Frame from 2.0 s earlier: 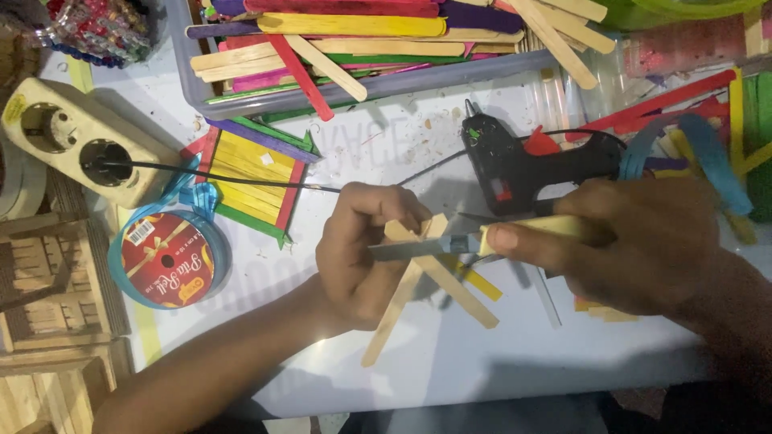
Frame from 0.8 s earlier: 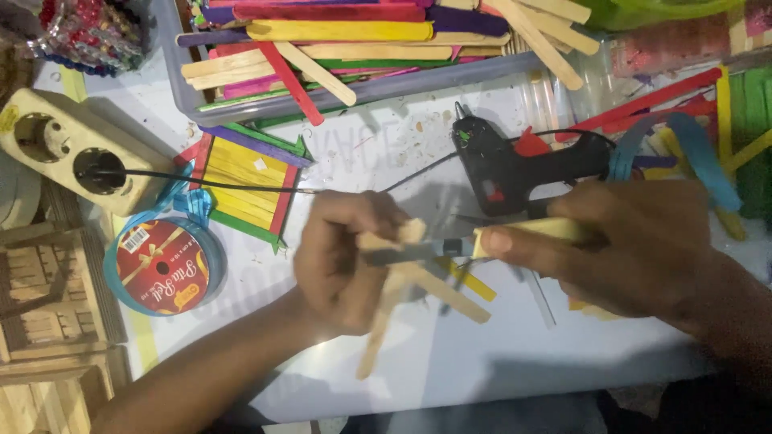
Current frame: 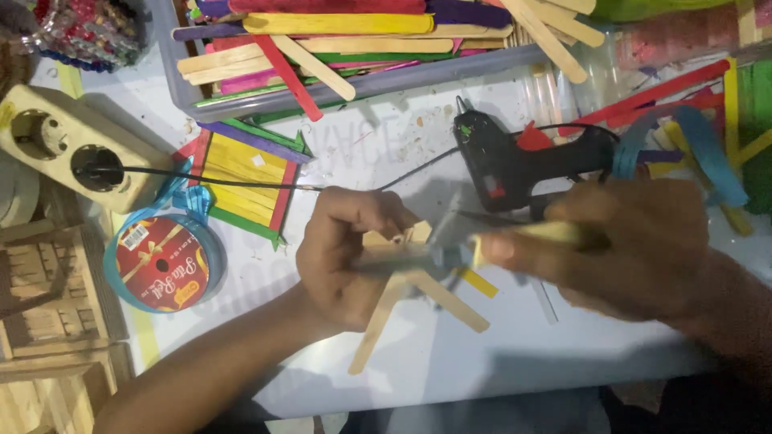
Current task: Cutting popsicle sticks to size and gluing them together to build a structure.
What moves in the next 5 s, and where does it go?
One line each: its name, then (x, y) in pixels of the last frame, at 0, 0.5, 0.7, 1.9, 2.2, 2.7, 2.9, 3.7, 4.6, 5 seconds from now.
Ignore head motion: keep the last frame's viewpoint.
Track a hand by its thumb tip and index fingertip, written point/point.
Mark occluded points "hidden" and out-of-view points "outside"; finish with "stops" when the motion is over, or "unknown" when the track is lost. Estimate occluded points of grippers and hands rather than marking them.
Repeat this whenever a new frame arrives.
utility knife with pale yellow handle: (487, 247) (484, 249) (476, 254) (470, 257) (476, 255) (472, 261) (474, 257) (471, 256) (477, 251) (473, 256)
crossed plain popsicle stick structure: (405, 270) (395, 273) (404, 278) (404, 282) (403, 282) (409, 289) (404, 283) (407, 279) (398, 277) (410, 279)
left hand: (392, 252)/(384, 236) (380, 252)/(371, 241) (386, 261)/(381, 246) (380, 259)/(369, 248) (377, 264)/(372, 249) (377, 265)/(371, 255) (372, 265)/(366, 253) (372, 259)/(363, 248) (367, 262)/(360, 248) (375, 254)/(369, 250)
right hand: (511, 232)/(545, 277) (566, 238)/(496, 251) (551, 244)/(487, 254) (552, 256)/(485, 251) (487, 245)/(591, 276) (499, 249)/(559, 279) (549, 256)/(488, 254) (526, 253)/(519, 265) (536, 246)/(529, 270) (559, 255)/(486, 250)

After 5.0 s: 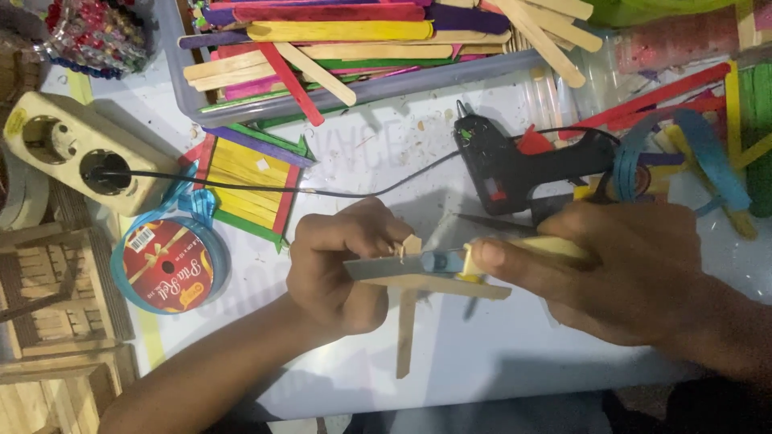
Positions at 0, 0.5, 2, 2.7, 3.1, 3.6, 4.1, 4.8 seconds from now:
utility knife with pale yellow handle: (474, 257) (475, 253) (563, 148) (553, 193) (549, 195) (571, 141) (577, 189) (574, 189)
crossed plain popsicle stick structure: (410, 281) (408, 278) (441, 266) (482, 236) (487, 244) (502, 260) (501, 249) (491, 249)
left hand: (375, 256)/(369, 251) (373, 266)/(362, 245) (408, 258)/(410, 257) (473, 254)/(466, 232) (483, 261)/(485, 244) (496, 279)/(488, 259) (485, 278)/(488, 273) (488, 266)/(485, 253)
right hand: (562, 256)/(487, 251) (554, 264)/(484, 245) (598, 184)/(584, 145) (538, 234)/(520, 223) (512, 244)/(507, 231) (555, 216)/(562, 247) (518, 277)/(520, 226) (505, 253)/(510, 240)

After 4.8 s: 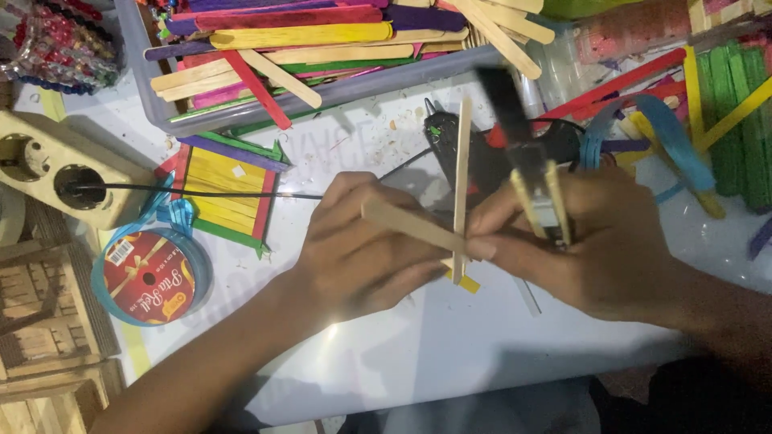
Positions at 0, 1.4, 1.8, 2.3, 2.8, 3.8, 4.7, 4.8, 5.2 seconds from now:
utility knife with pale yellow handle: (533, 178) (508, 215) (492, 235) (486, 240) (484, 245) (481, 250) (475, 262) (478, 258) (471, 254)
crossed plain popsicle stick structure: (457, 241) (367, 226) (385, 225) (380, 234) (374, 238) (382, 238) (386, 249) (381, 248) (394, 251)
left hand: (453, 258)/(449, 245) (368, 242)/(412, 214) (396, 242)/(402, 215) (383, 249)/(384, 246) (378, 259)/(377, 245) (394, 272)/(398, 249) (399, 279)/(395, 266) (395, 275)/(389, 268) (402, 272)/(401, 264)
right hand: (473, 244)/(477, 231) (509, 198)/(542, 235) (523, 222)/(492, 217) (502, 212)/(484, 229) (504, 221)/(484, 236) (503, 227)/(490, 233) (503, 214)/(473, 245) (511, 206)/(476, 241) (498, 216)/(498, 238)

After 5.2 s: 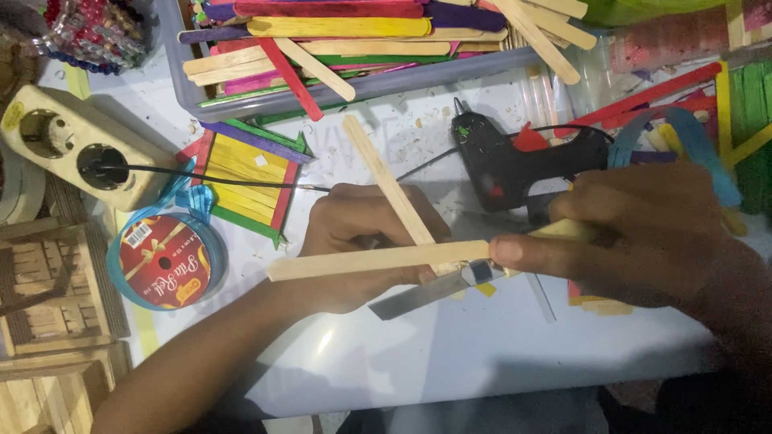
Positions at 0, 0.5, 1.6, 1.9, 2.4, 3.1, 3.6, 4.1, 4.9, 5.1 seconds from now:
utility knife with pale yellow handle: (499, 260) (507, 269) (506, 279) (506, 279) (526, 269) (685, 145) (519, 225) (523, 245) (703, 134) (576, 218)
crossed plain popsicle stick structure: (431, 253) (420, 254) (419, 261) (420, 264) (419, 258) (482, 238) (507, 267) (505, 269) (483, 248) (465, 238)
left hand: (439, 275)/(436, 267) (422, 272)/(424, 278) (431, 280)/(430, 278) (431, 284)/(428, 278) (433, 282)/(430, 271) (464, 246)/(476, 211) (497, 273)/(485, 256) (492, 277)/(476, 255) (452, 264)/(449, 241) (448, 259)/(419, 222)
right hand: (529, 224)/(529, 246) (537, 253)/(576, 258) (547, 235)/(514, 259) (539, 247)/(517, 264) (559, 226)/(547, 258) (630, 177)/(603, 151) (514, 254)/(539, 253) (517, 254)/(516, 234) (641, 185)/(606, 166) (615, 236)/(549, 178)

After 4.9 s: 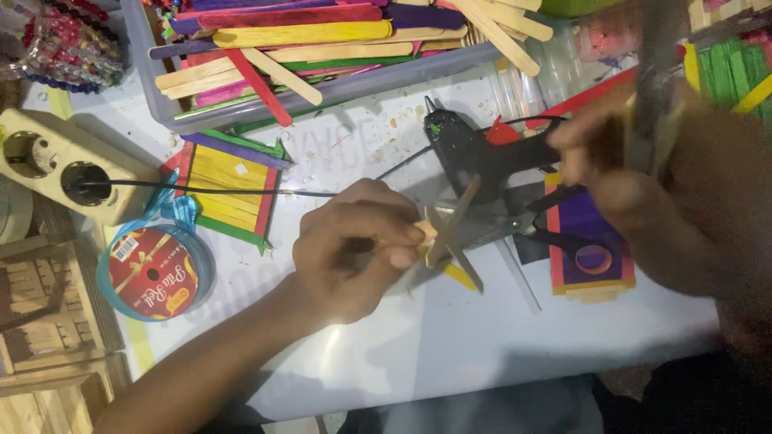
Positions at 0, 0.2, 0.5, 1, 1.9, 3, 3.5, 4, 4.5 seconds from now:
utility knife with pale yellow handle: (649, 115) (534, 204) (492, 252) (479, 267) (487, 275) (485, 283) (477, 288) (485, 286) (490, 289)
crossed plain popsicle stick structure: (443, 237) (424, 229) (422, 241) (418, 244) (416, 254) (416, 267) (421, 273) (421, 277) (421, 285)
left hand: (414, 256)/(410, 233) (409, 250)/(379, 216) (407, 267)/(400, 242) (401, 264)/(415, 257) (401, 266)/(413, 267) (401, 281)/(414, 280) (408, 288)/(420, 286) (404, 286)/(418, 288) (405, 291)/(418, 294)
right hand: (594, 167)/(565, 152) (568, 219)/(510, 167) (517, 252)/(503, 262) (509, 237)/(478, 259) (488, 269)/(575, 280) (520, 248)/(527, 270) (534, 242)/(479, 284) (544, 236)/(484, 278) (551, 245)/(489, 282)

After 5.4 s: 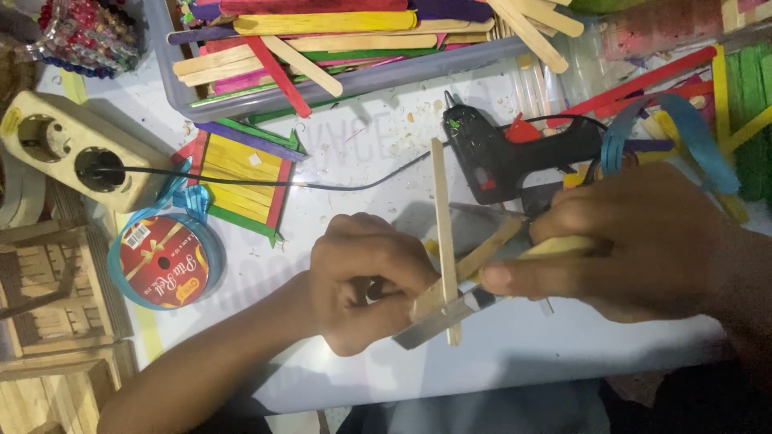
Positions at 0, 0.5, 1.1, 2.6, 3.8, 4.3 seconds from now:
utility knife with pale yellow handle: (496, 280) (549, 213) (548, 226) (568, 192) (655, 78) (639, 73)
crossed plain popsicle stick structure: (449, 281) (450, 254) (474, 227) (468, 233) (454, 235) (459, 247)
left hand: (430, 299)/(439, 297) (435, 282)/(432, 270) (464, 247)/(470, 238) (468, 254)/(465, 233) (443, 232)/(447, 212) (448, 248)/(446, 242)
right hand: (557, 245)/(500, 281) (553, 207)/(532, 190) (504, 244)/(503, 233) (529, 230)/(521, 218) (690, 107)/(677, 58) (528, 181)/(495, 136)

